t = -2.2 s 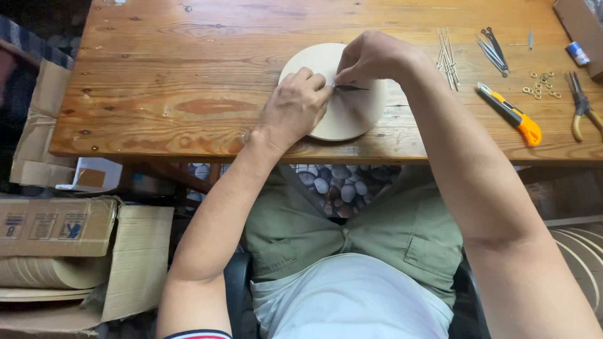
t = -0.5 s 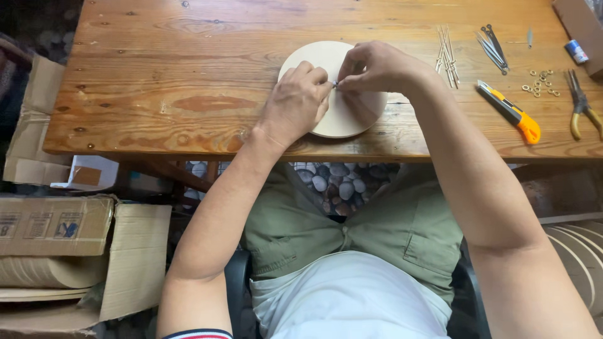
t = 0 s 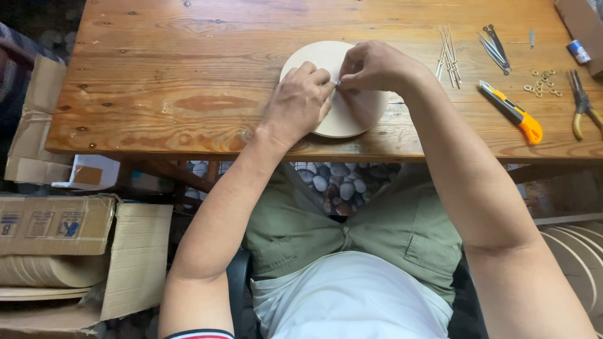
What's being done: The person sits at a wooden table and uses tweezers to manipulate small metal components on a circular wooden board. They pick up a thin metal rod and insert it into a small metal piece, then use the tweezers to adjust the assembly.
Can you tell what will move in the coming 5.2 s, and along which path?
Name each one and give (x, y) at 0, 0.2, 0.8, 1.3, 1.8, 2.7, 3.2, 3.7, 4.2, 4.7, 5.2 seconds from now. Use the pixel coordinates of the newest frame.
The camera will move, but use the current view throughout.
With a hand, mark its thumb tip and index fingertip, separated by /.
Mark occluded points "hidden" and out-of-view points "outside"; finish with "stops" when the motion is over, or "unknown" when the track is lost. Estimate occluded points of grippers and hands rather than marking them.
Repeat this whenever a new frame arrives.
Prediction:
round wooden clock board: (334, 89) (334, 89) (334, 89) (334, 89) (334, 89) (334, 89) (341, 86) (365, 111) (376, 131) stops
short black clock hand: hidden hidden hidden (348, 84) (351, 84) (349, 84) (355, 78) (375, 101) (389, 121) stops
left hand: (331, 93)/(324, 96) (331, 95)/(326, 94) (332, 92)/(327, 93) (330, 85)/(331, 84) (338, 84)/(334, 88) (334, 89)/(335, 75) (288, 118)/(306, 80) (332, 130)/(344, 97) (336, 143)/(365, 130) (335, 148)/(366, 130) (331, 148)/(366, 129)
right hand: (344, 86)/(346, 84) (343, 85)/(344, 83) (343, 85)/(343, 84) (343, 78)/(344, 80) (368, 89)/(359, 74) (367, 97)/(360, 79) (386, 111)/(385, 76) (409, 120)/(414, 100) (403, 151)/(423, 95) (406, 155)/(401, 104) (405, 153)/(400, 105)

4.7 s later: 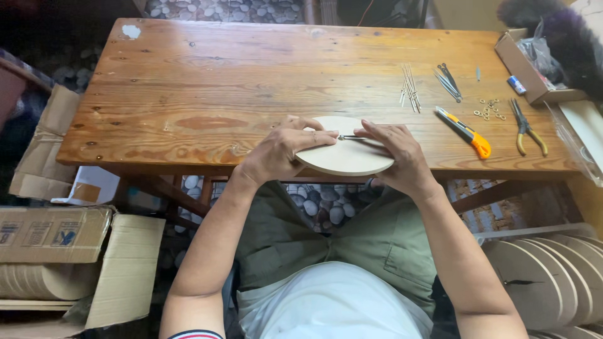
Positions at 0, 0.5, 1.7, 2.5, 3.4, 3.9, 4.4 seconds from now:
round wooden clock board: (343, 145) (344, 145) (333, 137) stops
short black clock hand: (353, 137) (353, 137) (344, 133) (338, 135) (349, 134) stops
left hand: (314, 160)/(338, 143) (310, 161)/(338, 142) (313, 197)/(323, 138) (331, 135)/(314, 100) stops
right hand: (373, 166)/(363, 120) (372, 164)/(362, 121) (357, 146)/(353, 135) (337, 137)/(341, 132) (333, 133)/(338, 131) (338, 131)/(340, 132) (339, 131)/(340, 131)

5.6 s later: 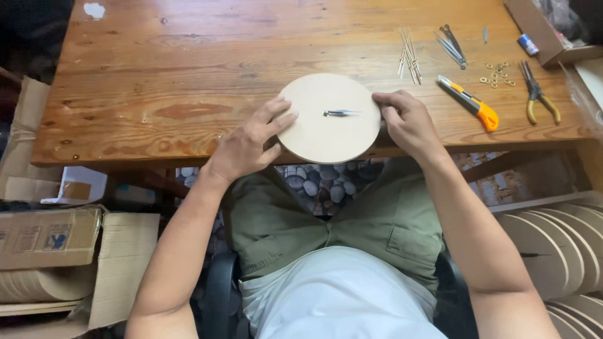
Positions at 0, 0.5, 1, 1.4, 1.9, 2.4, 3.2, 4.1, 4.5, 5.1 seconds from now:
left hand: (280, 147)/(298, 119) (282, 128)/(282, 109) (284, 131)/(279, 112) (290, 134)/(286, 117) (305, 143)/(298, 103) (335, 117)/(331, 105) (334, 114)/(332, 113) (335, 119)/(336, 109) (337, 115)/(335, 113) (328, 114)/(333, 106)
right hand: (386, 106)/(370, 95) (366, 124)/(370, 101) (358, 127)/(371, 95) (373, 128)/(370, 96) (373, 127)/(364, 107) (372, 118)/(354, 106) (370, 125)/(346, 112) (370, 122)/(352, 109) (369, 123)/(353, 112) (372, 121)/(357, 98)

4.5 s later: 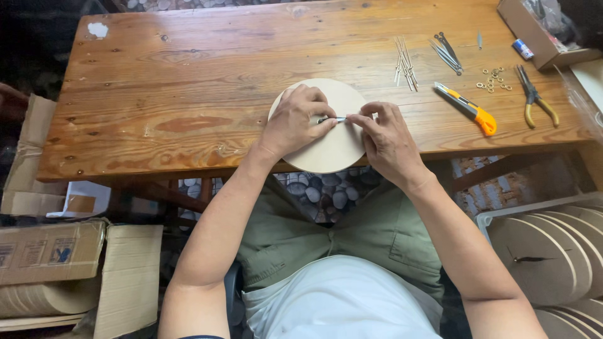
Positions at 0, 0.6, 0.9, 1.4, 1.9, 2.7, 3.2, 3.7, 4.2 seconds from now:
round wooden clock board: (318, 125) (318, 125) (320, 125) (339, 110) (331, 123) (329, 132) (330, 132) (333, 128) (335, 125)
short black clock hand: (335, 120) (337, 120) (334, 120) (349, 99) (342, 114) (343, 123) (343, 123) (346, 119) (347, 118)
left hand: (335, 123)/(333, 121) (326, 123)/(331, 114) (251, 132)/(273, 111) (278, 124)/(283, 105) (280, 129)/(278, 111) (280, 131)/(280, 118) (282, 130)/(281, 119) (284, 133)/(286, 122) (318, 127)/(323, 111)
right hand: (367, 131)/(351, 120) (370, 129)/(354, 107) (383, 139)/(367, 101) (380, 110)/(393, 87) (369, 124)/(384, 112) (355, 143)/(354, 115) (356, 141)/(355, 121) (374, 133)/(365, 113) (383, 134)/(364, 112)

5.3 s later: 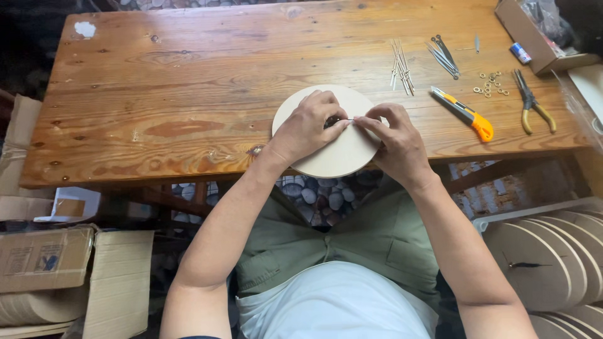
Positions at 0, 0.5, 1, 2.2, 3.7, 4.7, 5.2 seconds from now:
round wooden clock board: (327, 130) (327, 130) (328, 128) (328, 117) (333, 122) stops
left hand: (348, 122)/(346, 121) (347, 124)/(346, 122) (285, 109)/(294, 97) (279, 134)/(278, 108) (335, 118)/(333, 115) (315, 95)/(314, 99) (321, 97)/(319, 102)
right hand: (373, 140)/(357, 121) (375, 141)/(356, 121) (375, 135)/(369, 103) (363, 124)/(375, 100) (359, 125)/(350, 117) (447, 61)/(450, 65) (452, 65)/(457, 70)

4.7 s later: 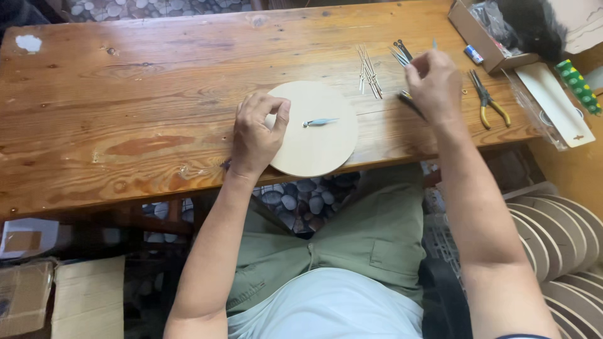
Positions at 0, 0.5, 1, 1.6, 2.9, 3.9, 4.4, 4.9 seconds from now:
long black clock hand: hidden hidden (413, 47) (415, 54) (287, 62) (276, 61) (288, 63) (297, 62)
left hand: (286, 104)/(286, 108) (292, 106)/(291, 111) (292, 106)/(291, 111) (291, 103)/(288, 110) (274, 58)/(275, 68) (259, 59)/(260, 69) (264, 53)/(270, 75) (280, 71)/(272, 53)
right hand: (410, 65)/(412, 69) (414, 69)/(419, 73) (420, 63)/(425, 72) (429, 62)/(429, 63) (296, 64)/(300, 67) (314, 69)/(315, 49) (314, 61)/(315, 67) (325, 66)/(323, 67)

